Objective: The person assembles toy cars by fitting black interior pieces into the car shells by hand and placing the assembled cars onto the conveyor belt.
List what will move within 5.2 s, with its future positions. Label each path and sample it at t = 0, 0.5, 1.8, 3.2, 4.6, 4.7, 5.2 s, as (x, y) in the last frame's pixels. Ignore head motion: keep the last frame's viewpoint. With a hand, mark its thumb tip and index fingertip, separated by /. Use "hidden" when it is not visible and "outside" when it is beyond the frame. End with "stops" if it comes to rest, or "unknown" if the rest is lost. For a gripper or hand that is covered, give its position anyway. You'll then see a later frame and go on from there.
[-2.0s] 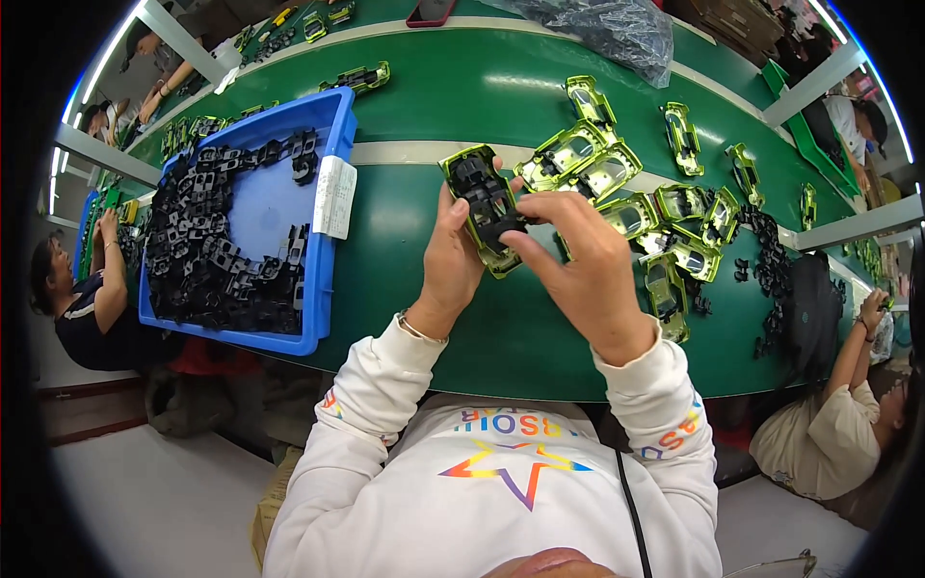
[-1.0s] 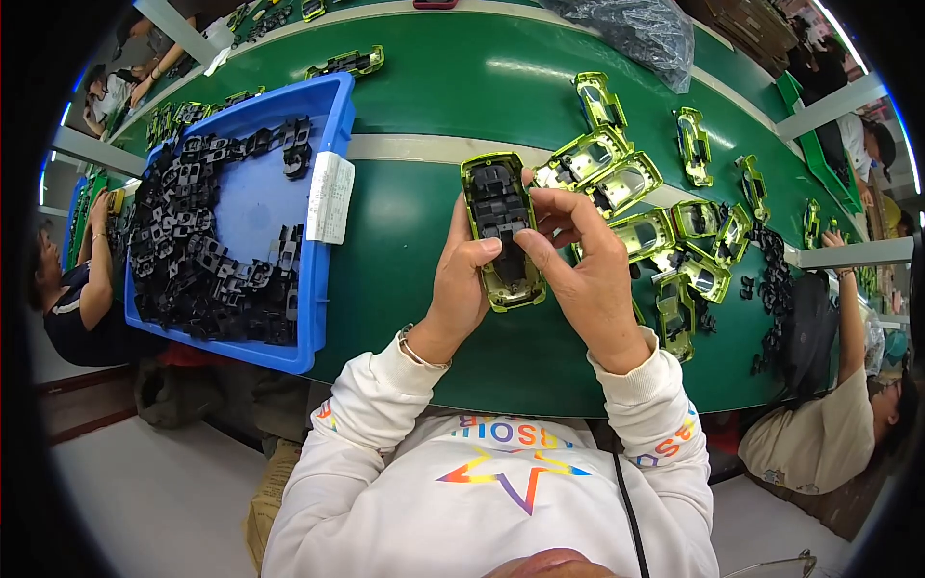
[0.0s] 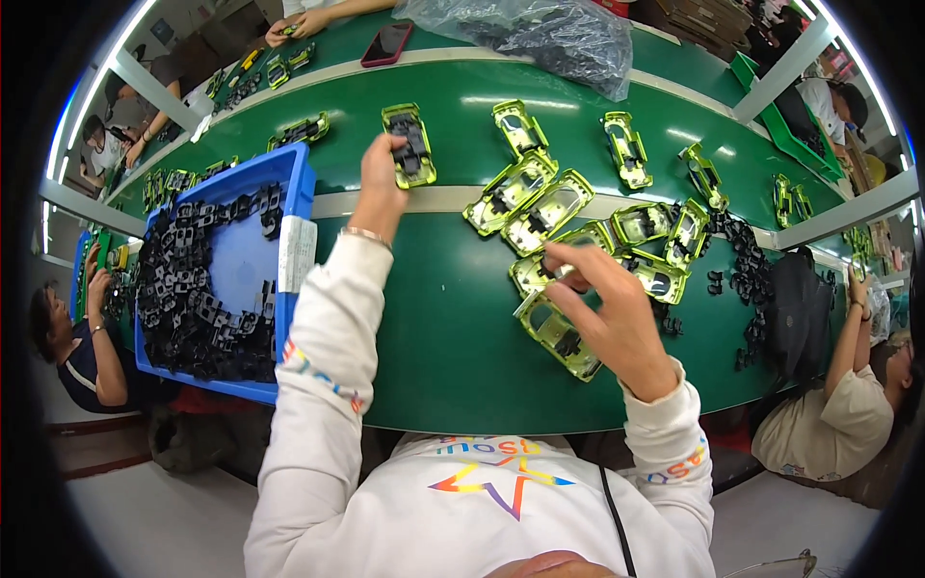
green car shell with black interior: (409, 144) (361, 114) stops
green toy car shell: (520, 130) (520, 130) (404, 202) (328, 245) (365, 249) stops
black plastic car interior: hidden hidden hidden (424, 288) (388, 237) (392, 236) (397, 231)
left hand: (399, 140)/(408, 134) (442, 93)/(415, 67) (423, 192)/(433, 185) (339, 204)/(349, 193) (358, 217)/(398, 201) (358, 218)/(398, 199) (363, 216)/(408, 206)
right hand: (551, 292)/(552, 251) (669, 305)/(669, 291) (293, 362)/(232, 332) (448, 339)/(419, 298) (422, 276)/(409, 257) (429, 280)/(416, 261) (428, 287)/(414, 271)

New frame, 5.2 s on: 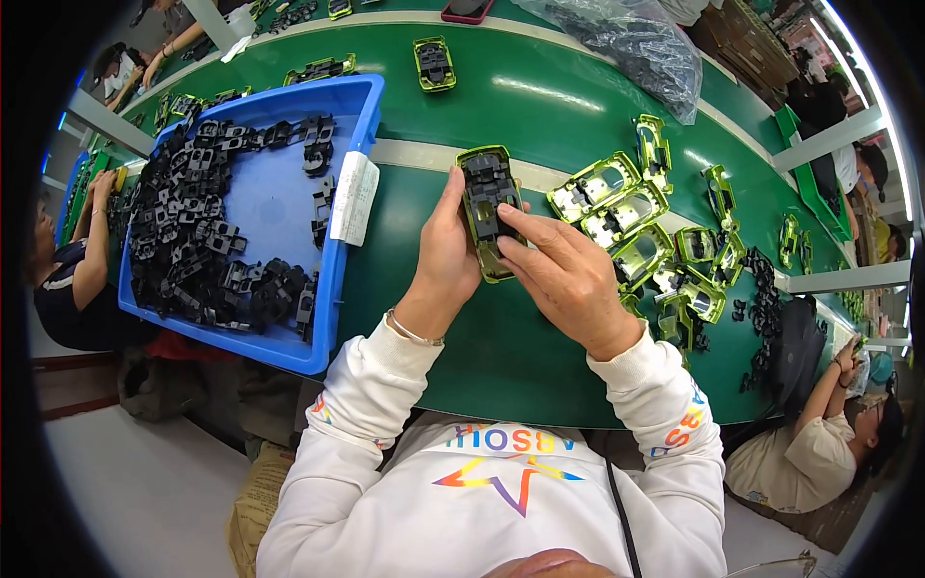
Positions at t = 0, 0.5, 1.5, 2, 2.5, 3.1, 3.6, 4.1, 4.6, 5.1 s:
green toy car shell: (491, 211) (497, 215) (487, 209) (483, 202) (507, 206) (513, 205) (521, 213) (536, 219) (534, 226) (542, 229)
black plastic car interior: (490, 195) (499, 196) (490, 203) (489, 201) (507, 197) (511, 189) (520, 198) (535, 202) (534, 208) (543, 212)
small black plastic piece: hidden hidden hidden (693, 336) (609, 272) (524, 218) (524, 222) (535, 227) (534, 232) (545, 233)
left hand: (450, 170)/(499, 172) (458, 175)/(502, 174) (476, 188)/(487, 165) (474, 183)/(483, 172) (500, 209)/(502, 169) (504, 227)/(495, 166) (515, 227)/(503, 171) (521, 236)/(519, 175) (522, 234)/(521, 185) (528, 248)/(531, 187)
right hand: (513, 262)/(510, 242) (517, 262)/(519, 247) (620, 280)/(622, 256) (693, 342)/(700, 334) (627, 276)/(621, 253) (537, 204)/(539, 201) (544, 218)/(550, 209) (547, 239)/(552, 222) (551, 240)/(551, 231) (558, 238)/(569, 230)

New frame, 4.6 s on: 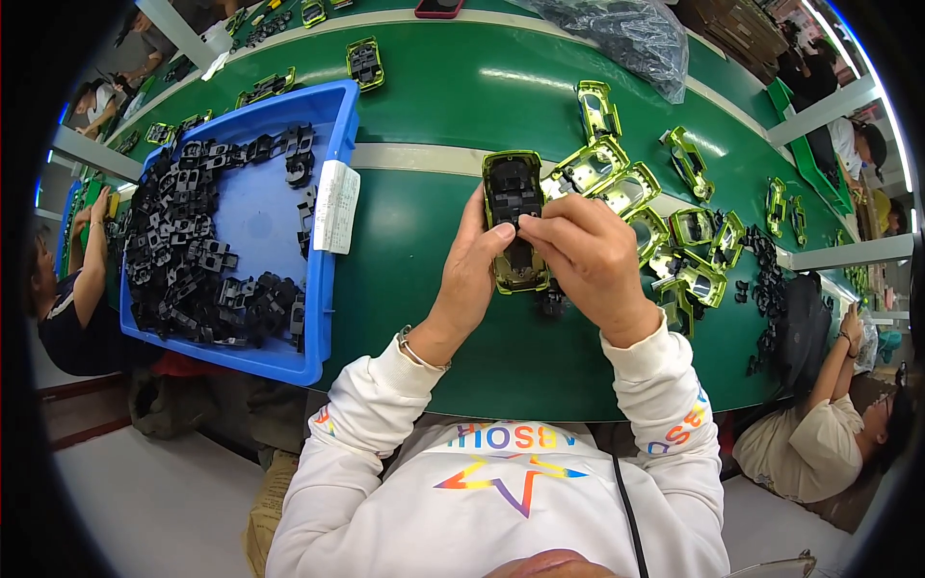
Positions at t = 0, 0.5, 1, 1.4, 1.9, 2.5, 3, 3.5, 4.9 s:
green toy car shell: (516, 221) (524, 223) (523, 223) (523, 223) (521, 229) (449, 82) (414, 76) stops
green toy car shell: (598, 111) (598, 111) (598, 111) (598, 111) (598, 111) (598, 111) (551, 107) (443, 154) (459, 205)
black plastic car interior: (515, 202) (523, 206) (521, 206) (522, 205) (521, 211) (450, 78) (413, 73) stops
black plastic car interior: (552, 299) (552, 299) (552, 299) (552, 299) (552, 299) (552, 299) (552, 299) (546, 279) (463, 202)
small black plastic piece: (517, 227) (529, 228) (527, 231) (526, 230) (520, 233) (445, 88) hidden hidden hidden
left hand: (506, 230)/(503, 179) (512, 244)/(513, 181) (519, 245)/(511, 182) (516, 238)/(511, 183) (513, 234)/(506, 186) (445, 74)/(439, 62) (542, 101)/(528, 111) (417, 136)/(439, 133) (417, 207)/(452, 174)
right hand: (537, 234)/(535, 225) (543, 232)/(553, 222) (551, 241)/(543, 227) (544, 232)/(551, 221) (530, 228)/(537, 201) (660, 283)/(657, 264) (635, 302)/(635, 286) (570, 263)/(529, 250) (471, 245)/(490, 187)

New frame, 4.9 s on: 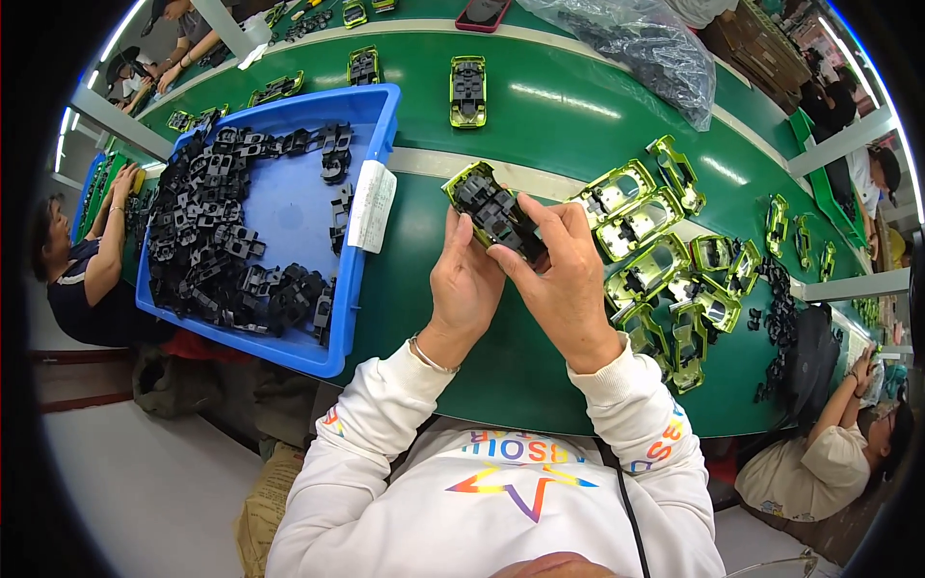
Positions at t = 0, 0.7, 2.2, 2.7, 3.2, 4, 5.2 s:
green toy car shell: (494, 215) (494, 219) (490, 232) (508, 276) (493, 252) (492, 233) (487, 218)
black plastic car interior: (499, 212) (490, 212) (494, 217) hidden hidden (478, 222) (488, 206)
small black plastic piece: hidden hidden hidden hidden hidden (746, 309) (512, 234)
left hand: (452, 214)/(487, 185) (460, 213)/(482, 187) (510, 237)/(494, 188) (530, 225)/(517, 196) (488, 202)/(491, 187) (484, 228)/(474, 191) (512, 243)/(478, 179)
right hand: (502, 256)/(524, 201) (502, 259)/(513, 206) (524, 240)/(518, 197) (333, 169)/(339, 153) (379, 180)/(354, 166) (744, 322)/(749, 307) (523, 213)/(525, 218)

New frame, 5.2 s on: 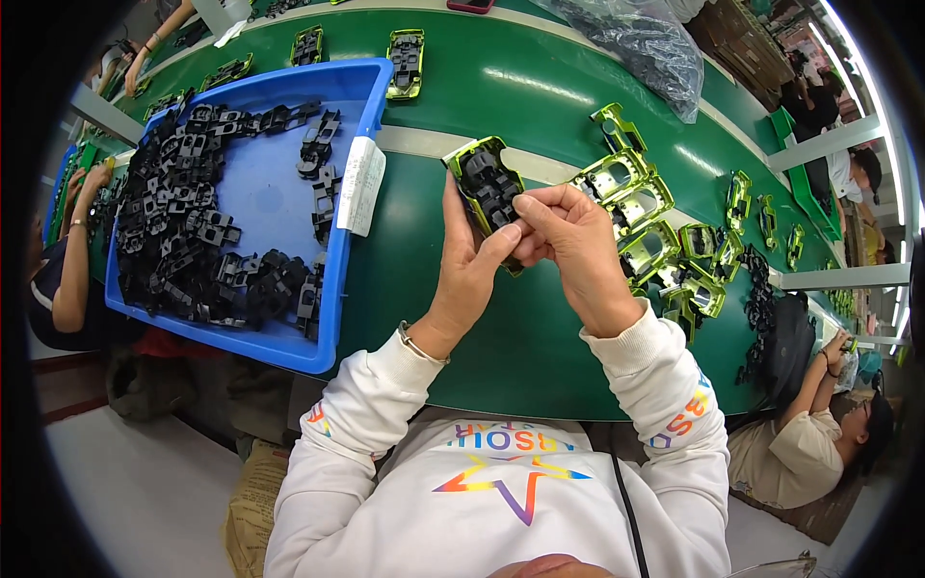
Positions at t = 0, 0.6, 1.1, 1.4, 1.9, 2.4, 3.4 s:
green toy car shell: (490, 199) (496, 208) (503, 221) (480, 147) (464, 71) (479, 61) (479, 61)
green toy car shell: (619, 131) (619, 131) (619, 131) (619, 131) (582, 136) (555, 110) (489, 183)
black plastic car interior: (488, 188) (491, 192) (500, 204) (479, 136) (464, 67) (479, 57) (479, 57)
black plastic car interior: (318, 144) (318, 144) (318, 144) (318, 144) (318, 144) (318, 144) (300, 117)
small black plastic piece: (512, 217) (504, 216) (506, 223) (485, 152) hidden hidden hidden
left hand: (514, 227)/(476, 160) (496, 210)/(479, 162) (502, 223)/(495, 177) (484, 146)/(477, 119) (459, 69)/(440, 51) (509, 140)/(500, 125) (446, 156)/(475, 144)
right hand: (525, 195)/(524, 201) (522, 212)/(535, 198) (518, 216)/(522, 203) (579, 200)/(573, 183) (596, 145)/(596, 116) (564, 103)/(565, 92) (333, 147)/(311, 99)

